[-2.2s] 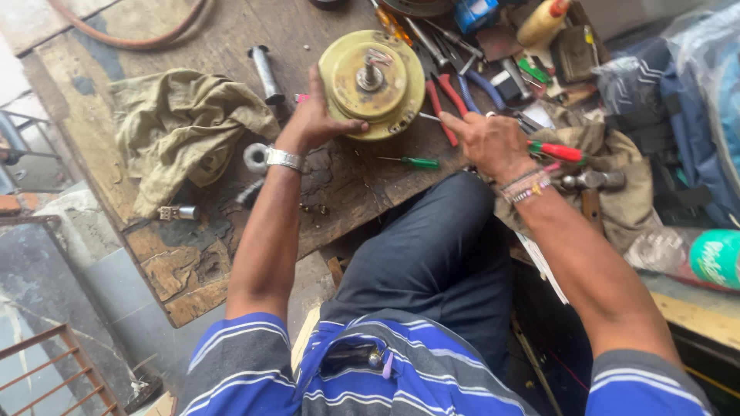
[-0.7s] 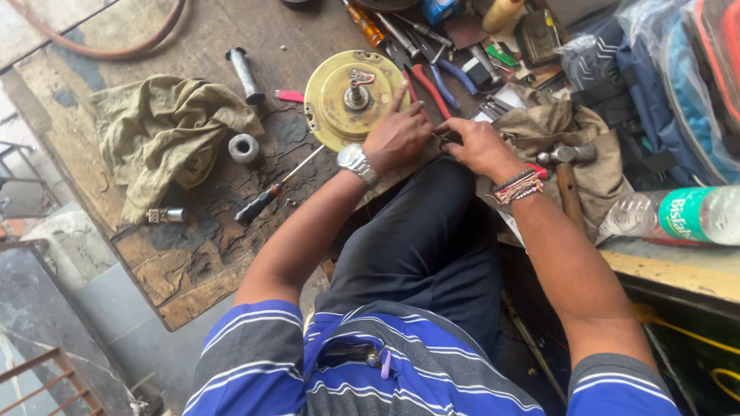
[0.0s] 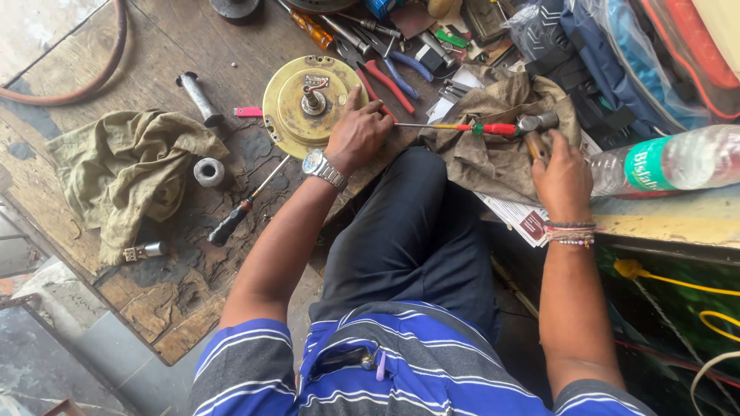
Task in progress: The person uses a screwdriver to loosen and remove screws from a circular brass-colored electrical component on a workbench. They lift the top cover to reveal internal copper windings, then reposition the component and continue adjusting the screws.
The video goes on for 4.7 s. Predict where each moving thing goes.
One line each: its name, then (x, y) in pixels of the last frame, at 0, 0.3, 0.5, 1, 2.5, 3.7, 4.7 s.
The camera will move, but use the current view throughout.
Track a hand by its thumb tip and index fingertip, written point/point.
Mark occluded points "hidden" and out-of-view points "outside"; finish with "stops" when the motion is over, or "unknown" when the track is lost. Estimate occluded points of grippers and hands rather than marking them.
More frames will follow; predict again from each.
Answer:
long red-handled screwdriver: (460, 127) (461, 125) (465, 128) (467, 131) (472, 129) (460, 90) (454, 99)
black-handled screwdriver: (246, 205) (246, 205) (246, 205) (246, 205) (269, 219) (257, 195) (361, 227)
wooden-handled hammer: (535, 143) (545, 142) (566, 143) (535, 145) (544, 128) stops
left hand: (381, 124)/(383, 123) (378, 129)/(385, 126) (383, 128)/(391, 126) (384, 136)/(390, 133) (295, 174)/(295, 162) (296, 150)/(294, 149) (334, 119)/(297, 73)
right hand: (535, 162)/(551, 132) (544, 152)/(557, 128) (552, 156)/(572, 131) (537, 166)/(553, 138) (411, 132)/(399, 126) (409, 85)/(401, 75) (367, 225)/(367, 193)

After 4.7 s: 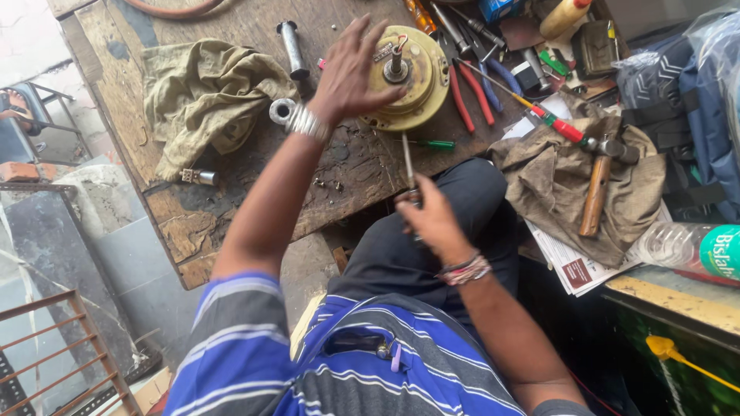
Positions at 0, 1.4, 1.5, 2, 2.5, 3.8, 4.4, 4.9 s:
long red-handled screwdriver: (530, 105) (528, 103) (525, 104) (565, 94) (469, 208) (459, 204) (434, 197) (438, 194)
black-handled screwdriver: (413, 188) (510, 94) stops
left hand: (403, 90)/(382, 33) (401, 57)/(384, 22) (400, 55)/(388, 26) (406, 58)/(389, 20) (406, 57)/(394, 34) (404, 54)/(388, 35) (401, 52)/(390, 36) (399, 46)/(383, 36)
right hand: (399, 204)/(409, 175) (539, 109)/(538, 94) (540, 117)/(542, 99) (568, 134)/(579, 116) (471, 230)/(479, 213) (463, 232)/(471, 214) (442, 216)/(437, 199) (438, 222)/(441, 196)

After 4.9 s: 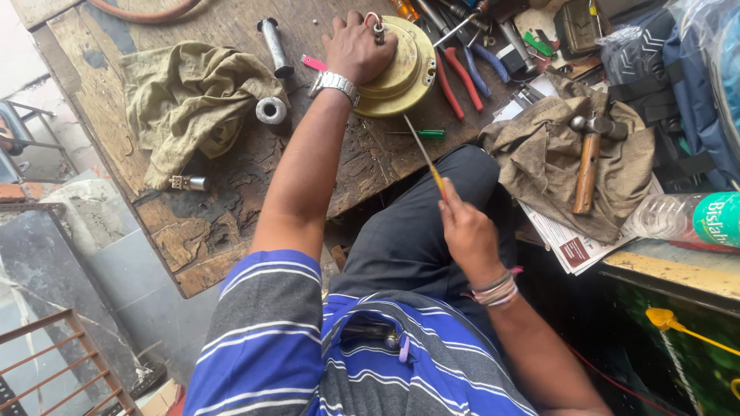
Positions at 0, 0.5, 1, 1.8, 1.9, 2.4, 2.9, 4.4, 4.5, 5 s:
brass-colored motor housing with copper windings: (385, 66) (394, 69) (393, 67) (391, 65) (391, 66) (404, 92) (410, 87) (395, 60) (394, 57) (383, 49)
long red-handled screwdriver: (438, 181) (432, 195) (434, 193) (434, 189) (429, 188) (390, 182) (434, 206) (287, 151) (285, 144) (283, 123)
black-handled screwdriver: (480, 12) (480, 12) (480, 12) (480, 12) (480, 12) (480, 12) (480, 12) outside outside (485, 1)
left hand: (388, 36)/(371, 28) (400, 41)/(367, 16) (400, 39)/(370, 11) (398, 38)/(369, 12) (398, 40)/(369, 16) (413, 66)/(388, 47) (417, 58)/(385, 43) (324, 122)/(329, 111) (325, 114)/(330, 104) (331, 101)/(333, 107)
right hand: (439, 210)/(442, 184) (436, 226)/(439, 200) (436, 225)/(440, 199) (436, 226)/(442, 199) (429, 220)/(435, 192) (392, 204)/(394, 179) (446, 237)/(440, 215) (469, 27)/(457, 28) (471, 27)/(461, 35) (456, 42)/(457, 48)

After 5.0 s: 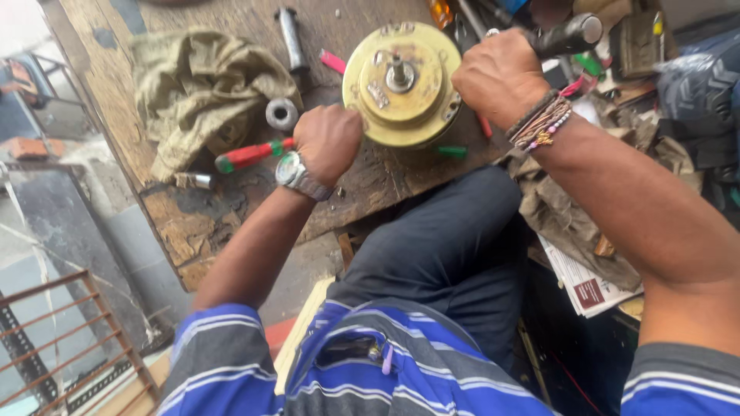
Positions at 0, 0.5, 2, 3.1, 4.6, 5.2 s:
brass-colored motor housing with copper windings: (402, 84) (399, 86) (371, 62) (398, 142) (415, 159) (424, 143)
long red-handled screwdriver: (289, 144) hidden (517, 101) stops
black-handled screwdriver: (526, 49) (553, 76) (541, 96) stops
small green screwdriver: (444, 150) (444, 150) (465, 111) (458, 122) hidden hidden
left hand: (341, 127)/(343, 132) (370, 146)/(376, 139) (336, 32)/(350, 14) (380, 121)/(404, 127) (365, 133)/(371, 134) (376, 126)/(380, 121)
right hand: (487, 74)/(489, 80) (510, 68)/(503, 53) (466, 133)/(474, 119) (425, 172)/(440, 137) (473, 163)/(461, 125) (477, 153)/(465, 130)

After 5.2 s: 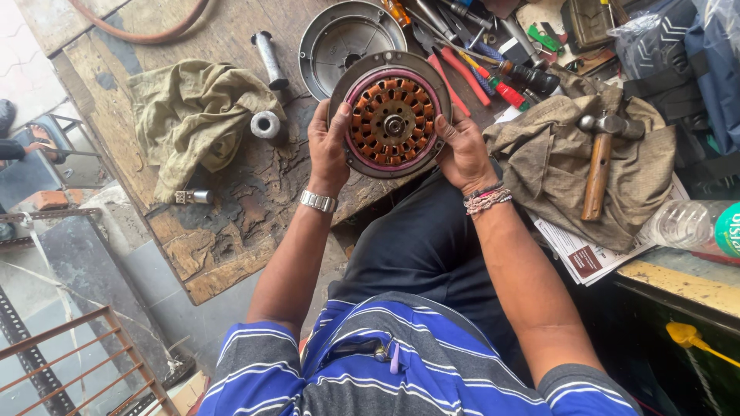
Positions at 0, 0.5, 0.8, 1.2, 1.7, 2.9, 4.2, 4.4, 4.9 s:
brass-colored motor housing with copper windings: (392, 117) (391, 126) (393, 127) (397, 116) (406, 129) (418, 127) (383, 132) stops
left hand: (346, 108)/(350, 105) (346, 114)/(352, 105) (344, 116)/(353, 112) (321, 106)/(350, 103) (336, 113)/(363, 113) (343, 109)/(368, 104) (338, 111)/(345, 123) stops
right hand: (441, 117)/(429, 100) (452, 111)/(429, 103) (451, 106)/(429, 101) (408, 146)/(405, 119) (401, 158)/(408, 120) (412, 148)/(416, 121) (405, 146)/(416, 146) (414, 146)/(419, 129) (420, 146)/(428, 125)

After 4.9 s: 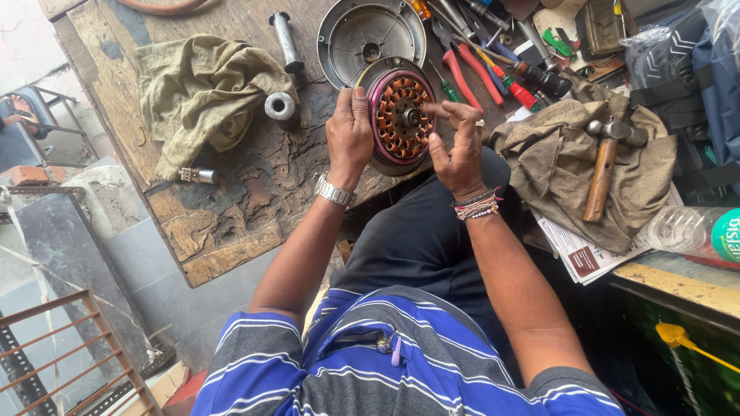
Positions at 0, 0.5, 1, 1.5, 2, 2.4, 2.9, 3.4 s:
brass-colored motor housing with copper windings: (399, 117) (394, 120) (394, 123) (385, 127) (393, 121) (396, 119) (396, 113) (394, 112)
brown rag: (583, 166) (583, 166) (583, 166) (583, 166) (639, 138) (664, 99) (520, 90) (515, 90)
left hand: (359, 90)/(363, 104) (367, 97)/(365, 101) (297, 99)/(293, 88) (236, 104)/(205, 61) (373, 114)/(365, 90) (374, 114)/(367, 92) (378, 104)/(370, 84) (376, 103)/(369, 83)
right hand: (438, 134)/(449, 112) (456, 132)/(460, 114) (413, 166)/(414, 133) (470, 155)/(484, 134) (685, 119)/(681, 107) (722, 58)/(707, 48) (419, 129)/(409, 108) (414, 114)/(416, 94)

